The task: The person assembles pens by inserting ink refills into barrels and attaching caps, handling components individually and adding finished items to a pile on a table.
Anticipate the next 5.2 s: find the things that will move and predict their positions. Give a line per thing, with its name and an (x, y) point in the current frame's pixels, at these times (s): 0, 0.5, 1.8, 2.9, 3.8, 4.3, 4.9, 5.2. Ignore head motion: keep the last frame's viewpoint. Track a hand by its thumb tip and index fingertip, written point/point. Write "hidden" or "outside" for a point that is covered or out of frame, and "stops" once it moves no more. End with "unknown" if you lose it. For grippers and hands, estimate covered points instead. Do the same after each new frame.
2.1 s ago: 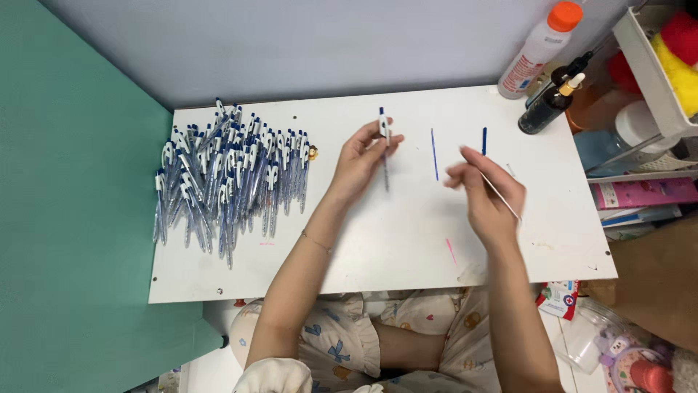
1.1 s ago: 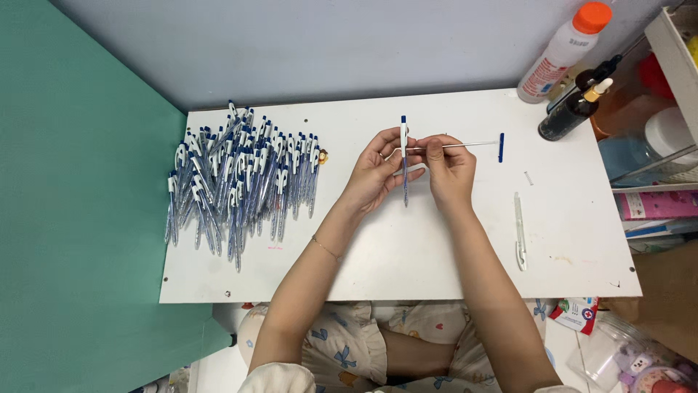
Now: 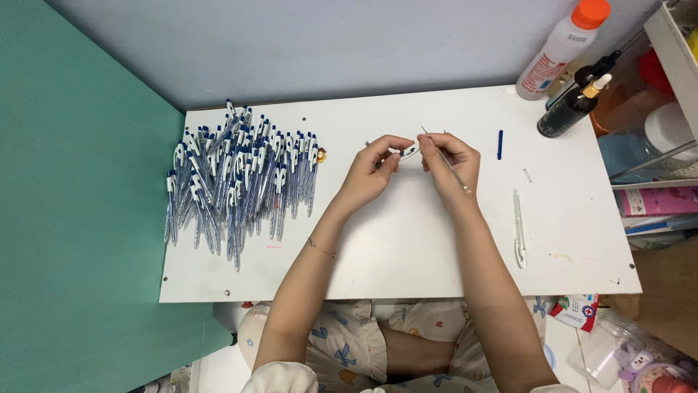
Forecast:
thin metal tool: (446, 160) hidden (454, 190) (595, 143) (564, 153) (586, 179) (547, 204) (547, 200)
clear pen barrel with white clip: (395, 156) (388, 152) (415, 161) (562, 149) (554, 161) (562, 191) (524, 224) (519, 222)
dark blue pen plunger: hidden (441, 138) (497, 144) stops
blue ink refill: hidden hidden hidden (472, 169) (430, 152) stops
left hand: (397, 155)/(411, 144) (394, 153)/(409, 145) (388, 140)/(389, 135) (436, 185)/(448, 191) (419, 171)/(412, 188) (437, 179)/(418, 192) (434, 183)/(427, 183) (409, 164)/(406, 160)
right hand: (421, 137)/(419, 139) (465, 126)/(459, 136) (426, 212)/(434, 179) (589, 143)/(587, 140) (543, 170)/(554, 184) (565, 199)/(560, 190) (514, 225)/(533, 214) (516, 220)/(533, 207)

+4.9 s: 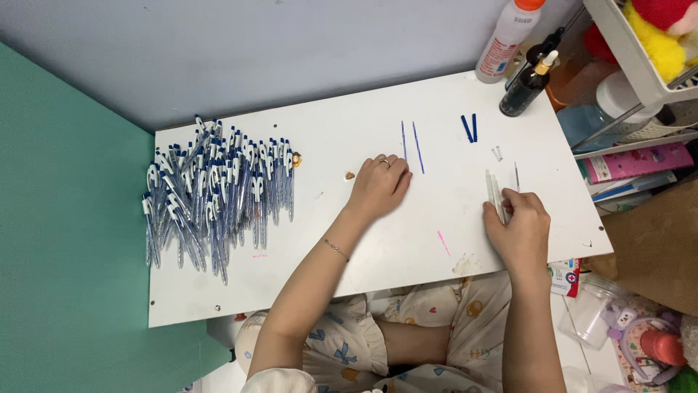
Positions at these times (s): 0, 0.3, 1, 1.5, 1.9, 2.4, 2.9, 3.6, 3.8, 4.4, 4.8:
thin metal tool: (518, 181) (517, 178) (450, 152) (402, 133) (398, 140) (402, 142) (401, 144) (398, 142) (395, 142) (395, 144) (405, 136)
clear pen barrel with white clip: hidden hidden hidden (351, 163) (364, 166) (365, 170) (367, 170) (370, 170) (370, 170) (369, 171) (360, 162)
left hand: (410, 174)/(403, 176) (383, 158)/(379, 155) (286, 165)/(280, 162) (340, 133)/(348, 125) (349, 137)/(357, 127) (350, 139)/(356, 130) (351, 141)/(356, 132) (352, 140)/(353, 133) (350, 139)/(352, 133) (351, 140)/(353, 134) (348, 140)/(347, 134)
right hand: (490, 205)/(507, 192) (491, 200)/(506, 185) (417, 175)/(406, 157) (394, 125)/(391, 128) (399, 129)/(392, 135) (397, 135)/(395, 139) (398, 137)/(397, 141) (398, 133)/(392, 140) (397, 134)/(390, 140) (397, 135)/(391, 141) (414, 126)/(405, 130)

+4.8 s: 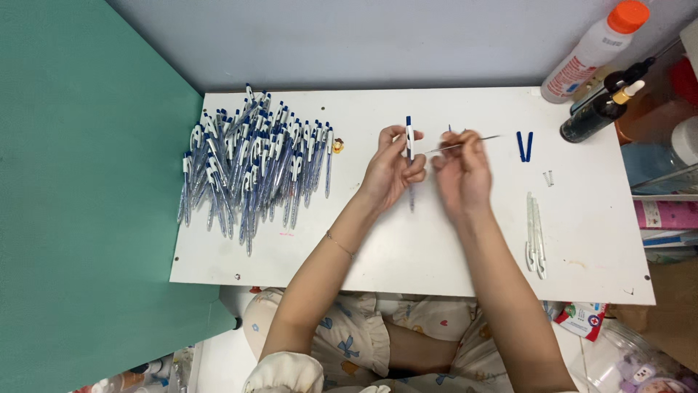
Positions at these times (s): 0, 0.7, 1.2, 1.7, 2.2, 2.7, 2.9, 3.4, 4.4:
thin metal tool: (462, 144) (479, 151) (499, 143) (602, 103) (531, 123) hidden hidden hidden hidden
clear pen barrel with white clip: (411, 162) (414, 164) (396, 154) (411, 163) (399, 167) (425, 156) (444, 159) (527, 169) (526, 237)
dark blue pen plunger: hidden hidden (453, 146) (549, 128) (531, 136) (554, 149) stops
blue ink refill: hidden hidden hidden (465, 153) (425, 118) (387, 112) (396, 128) (416, 142) (430, 84)
left hand: (403, 137)/(403, 131) (432, 164)/(436, 158) (420, 154)/(427, 147) (432, 162)/(442, 158) (411, 141)/(421, 136) (403, 131)/(407, 128) (411, 134)/(415, 136) (420, 144)/(423, 146) (413, 106)/(416, 104)
right hand: (475, 135)/(464, 137) (455, 149)/(452, 159) (479, 137)/(471, 145) (573, 111)/(577, 130) (535, 134)/(547, 135) (457, 178)/(462, 157) (465, 184)/(467, 173) (551, 178)/(548, 176) (536, 224)/(537, 221)

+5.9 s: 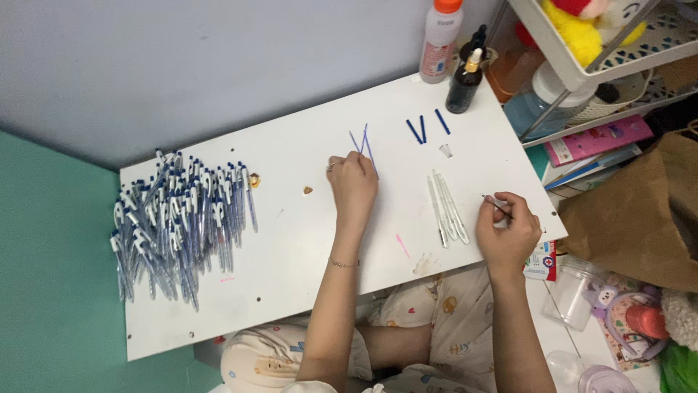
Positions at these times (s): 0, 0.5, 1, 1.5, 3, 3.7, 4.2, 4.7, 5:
blue ink refill: (363, 143) (347, 147) (352, 148) (354, 154) (362, 160) (361, 139) (352, 151) stops
left hand: (360, 160)/(362, 160) (350, 161)/(351, 164) (365, 153)/(358, 157) (337, 175)/(359, 159) (351, 150)/(348, 155) (363, 143)/(360, 141) (266, 180)/(244, 172) (207, 203)/(162, 207) (198, 199)/(167, 194)

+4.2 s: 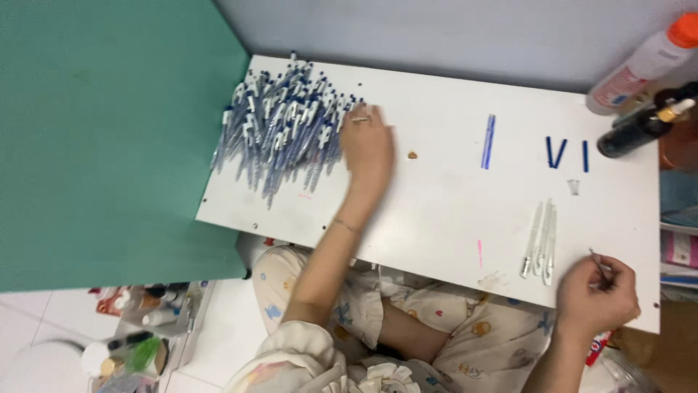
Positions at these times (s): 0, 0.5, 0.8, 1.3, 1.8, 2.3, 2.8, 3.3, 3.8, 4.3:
bunch of blue and white pens: hidden hidden hidden hidden (305, 134) (310, 146) (371, 132) (387, 146) (399, 171) (409, 180)
blue and white pen: hidden hidden hidden hidden hidden hidden (391, 177) (408, 195) (419, 200) (418, 195)
left hand: (390, 128)/(375, 110) (328, 122)/(289, 106) (322, 115)/(301, 97) (322, 124)/(311, 105) (309, 109)/(314, 107) (318, 128)/(309, 101) (388, 141)/(372, 114) (403, 154)/(386, 121) (416, 153)/(400, 131) (406, 153)/(399, 140)
right hand: (600, 268)/(602, 255) (595, 269)/(597, 256) (595, 269)/(597, 256) (593, 264)/(595, 255) (592, 263)/(595, 255) (594, 264)/(595, 255) (595, 265)/(597, 258) (506, 248)/(499, 243) (408, 201)/(420, 190) (401, 205)/(416, 184)

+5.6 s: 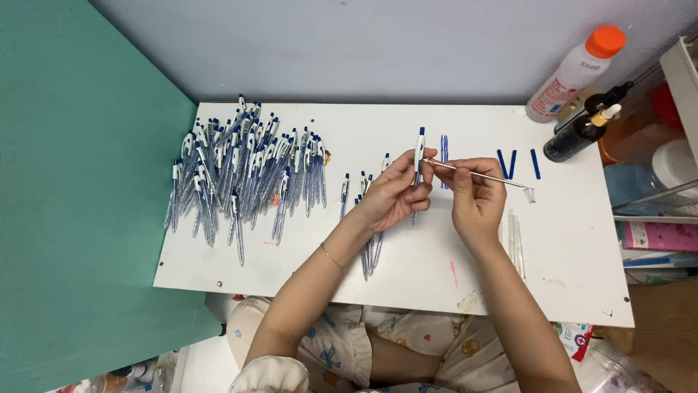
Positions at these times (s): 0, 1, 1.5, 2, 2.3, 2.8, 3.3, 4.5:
thin metal tool: (476, 174) (526, 178) hidden hidden hidden hidden hidden (600, 214)
clear pen barrel with white clip: (418, 175) (420, 179) (424, 191) (414, 182) (416, 187) (415, 188) (410, 183) (579, 171)
dark blue pen plunger: hidden hidden hidden (530, 158) (524, 177) (511, 166) stops
left hand: (414, 166)/(434, 152) (418, 174)/(434, 167) (428, 191)/(442, 185) (421, 182)/(430, 176) (424, 192)/(433, 179) (426, 190)/(435, 182) (412, 168)/(417, 139) (446, 207)/(453, 208)
right hand: (462, 166)/(460, 167) (515, 166)/(491, 171) (456, 174)/(457, 175) (546, 148)/(549, 158) (528, 159)/(540, 172) (524, 154)/(531, 157) (514, 173)/(519, 164) (590, 158)/(578, 160)

